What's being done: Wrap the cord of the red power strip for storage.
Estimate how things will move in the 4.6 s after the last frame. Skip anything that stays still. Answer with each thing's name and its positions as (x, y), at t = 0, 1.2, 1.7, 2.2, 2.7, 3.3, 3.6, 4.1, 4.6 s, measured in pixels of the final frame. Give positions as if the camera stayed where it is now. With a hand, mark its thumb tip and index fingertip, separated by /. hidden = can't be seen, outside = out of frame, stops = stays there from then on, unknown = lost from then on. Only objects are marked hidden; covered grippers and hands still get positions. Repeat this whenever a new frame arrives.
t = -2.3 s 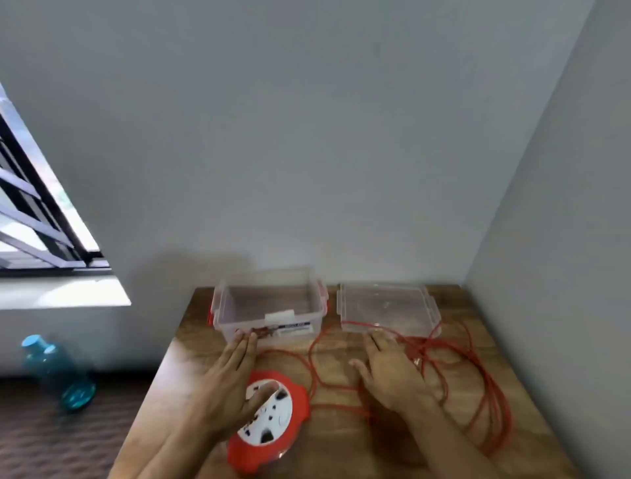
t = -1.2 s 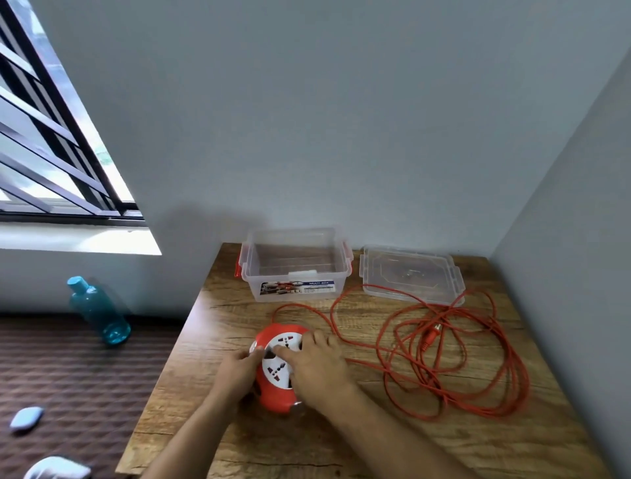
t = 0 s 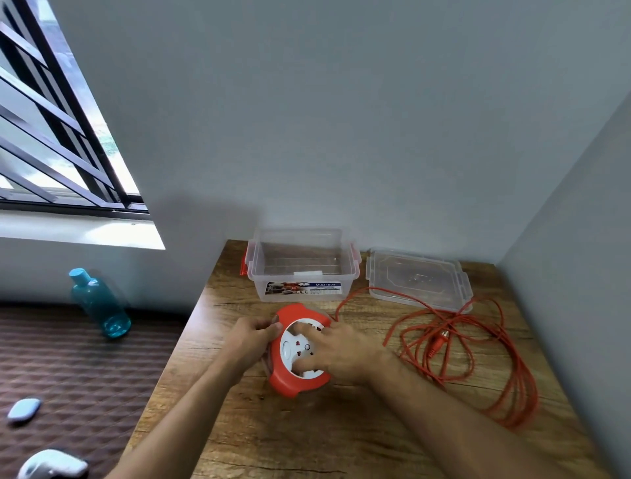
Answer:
red and white round power strip reel with cord: (300, 350) (311, 343) (302, 339) (305, 331) (307, 325) (327, 318) (309, 321) (311, 321) (322, 311)
left hand: (280, 320)/(284, 326) (290, 308)/(299, 310) (294, 298)/(296, 297) (296, 295)/(296, 293) (301, 288)/(301, 283) (313, 300)/(306, 288) (294, 289)/(293, 289) (314, 284)/(307, 281) (312, 286)/(307, 279)
right hand: (323, 373)/(293, 363) (342, 359)/(302, 348) (335, 366)/(298, 348) (332, 359)/(296, 336) (320, 352)/(292, 318) (327, 304)/(315, 324) (333, 337)/(310, 307) (318, 346)/(294, 310) (326, 301)/(326, 308)

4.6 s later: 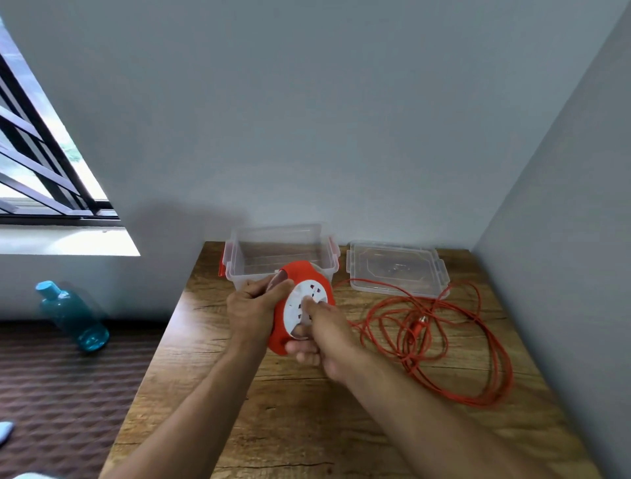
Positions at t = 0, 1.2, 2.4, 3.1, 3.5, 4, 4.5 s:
red and white round power strip reel with cord: (301, 306) (301, 307) (309, 309) (298, 322) (307, 314) (304, 318) (302, 325)
left hand: (290, 282)/(285, 275) (287, 283)/(282, 278) (303, 288)/(297, 279) (308, 288)/(295, 286) (307, 291)/(301, 281) (293, 286)/(288, 284) (300, 285)/(295, 289)
right hand: (305, 297)/(306, 304) (303, 303)/(317, 298) (314, 298)/(307, 316) (322, 349)/(283, 327) (295, 311)/(321, 299) (325, 346)/(291, 316) (342, 346)/(296, 342)

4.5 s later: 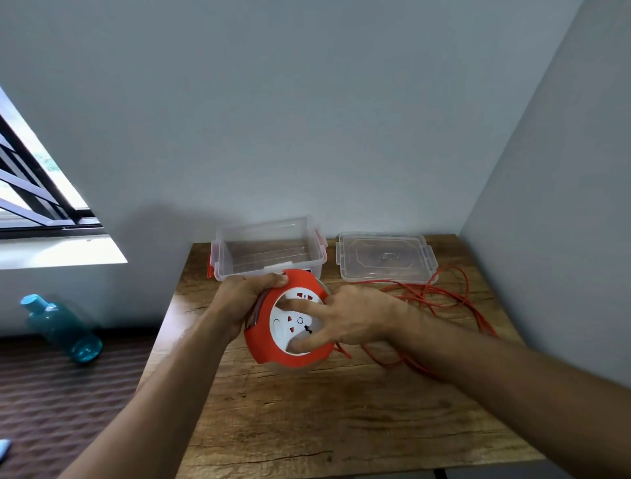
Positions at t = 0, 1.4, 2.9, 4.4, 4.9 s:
red and white round power strip reel with cord: (293, 319) (292, 314) (302, 284) (300, 290) (308, 292)
left hand: (288, 280)/(284, 284) (292, 277)/(290, 280) (295, 259)/(289, 251) (299, 257)/(295, 257) (298, 264)/(295, 264)
right hand: (334, 337)/(288, 336) (318, 341)/(277, 322) (294, 291)/(312, 259) (307, 311)/(291, 278) (320, 275)/(323, 284)

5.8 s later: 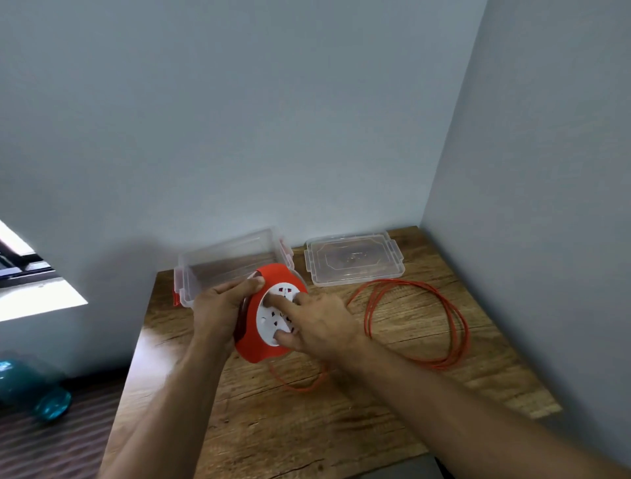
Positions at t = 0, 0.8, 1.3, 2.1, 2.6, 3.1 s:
red and white round power strip reel with cord: (272, 312) (273, 327) (278, 310) (279, 321) (286, 331) (286, 324)
left hand: (262, 282)/(258, 279) (277, 291)/(271, 294) (266, 286)/(262, 278) (268, 290)/(257, 288) (285, 302)/(277, 294) (274, 300)/(266, 295)
right hand: (271, 330)/(266, 289) (301, 340)/(265, 340) (266, 315)/(288, 285) (299, 352)/(276, 328) (306, 360)/(273, 340) (300, 314)/(310, 310)

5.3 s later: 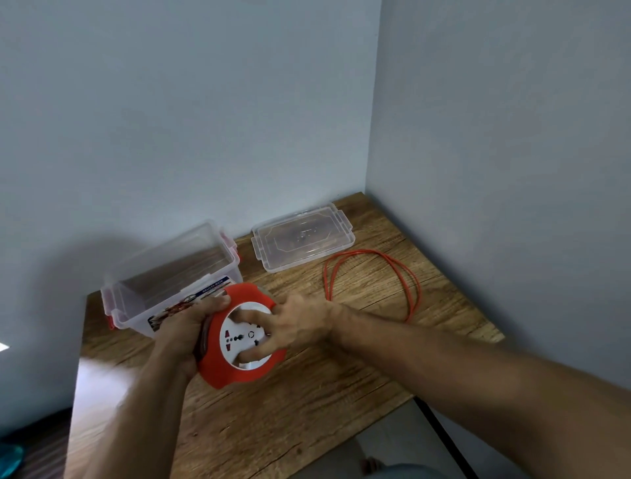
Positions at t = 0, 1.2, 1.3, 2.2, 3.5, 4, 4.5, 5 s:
red and white round power strip reel with cord: (243, 335) (248, 333) (248, 333) (234, 325) (248, 327) (232, 330) (233, 319) (236, 318)
left hand: (231, 302)/(230, 300) (239, 298)/(234, 295) (242, 298)/(235, 297) (221, 302)/(210, 293) (237, 305)/(227, 292) (220, 298)/(221, 294) (221, 284)/(216, 280) (220, 287)/(215, 283)
right hand: (289, 307)/(302, 319) (290, 339)/(250, 344) (286, 334)/(252, 331) (264, 338)/(232, 325) (236, 335)/(255, 300) (271, 335)/(230, 342) (244, 333)/(223, 309) (220, 331)/(237, 287)

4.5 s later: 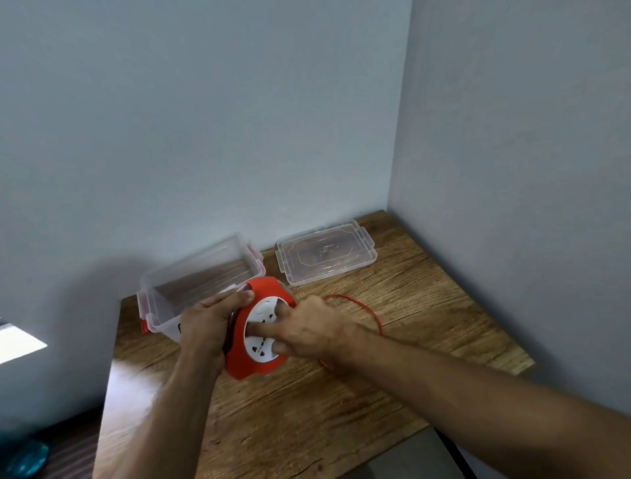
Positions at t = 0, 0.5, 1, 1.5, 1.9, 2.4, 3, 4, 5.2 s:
red and white round power strip reel with cord: (260, 328) (263, 327) (255, 319) (260, 322) (217, 317) (246, 330) (236, 337) (243, 313) (248, 326)
left hand: (251, 293)/(246, 289) (250, 296)/(245, 291) (228, 294)/(222, 293) (229, 307)/(228, 303) (180, 303)/(177, 288) (229, 301)/(220, 300) (215, 304)/(202, 306) (218, 287)/(220, 284) (227, 292)/(220, 292)
right hand: (270, 342)/(251, 318) (248, 338)/(264, 297) (304, 333)/(293, 301) (316, 303)/(302, 309) (362, 288)/(358, 305) (272, 349)/(238, 339) (265, 352)/(223, 345) (269, 310)/(252, 289) (280, 332)/(243, 328)

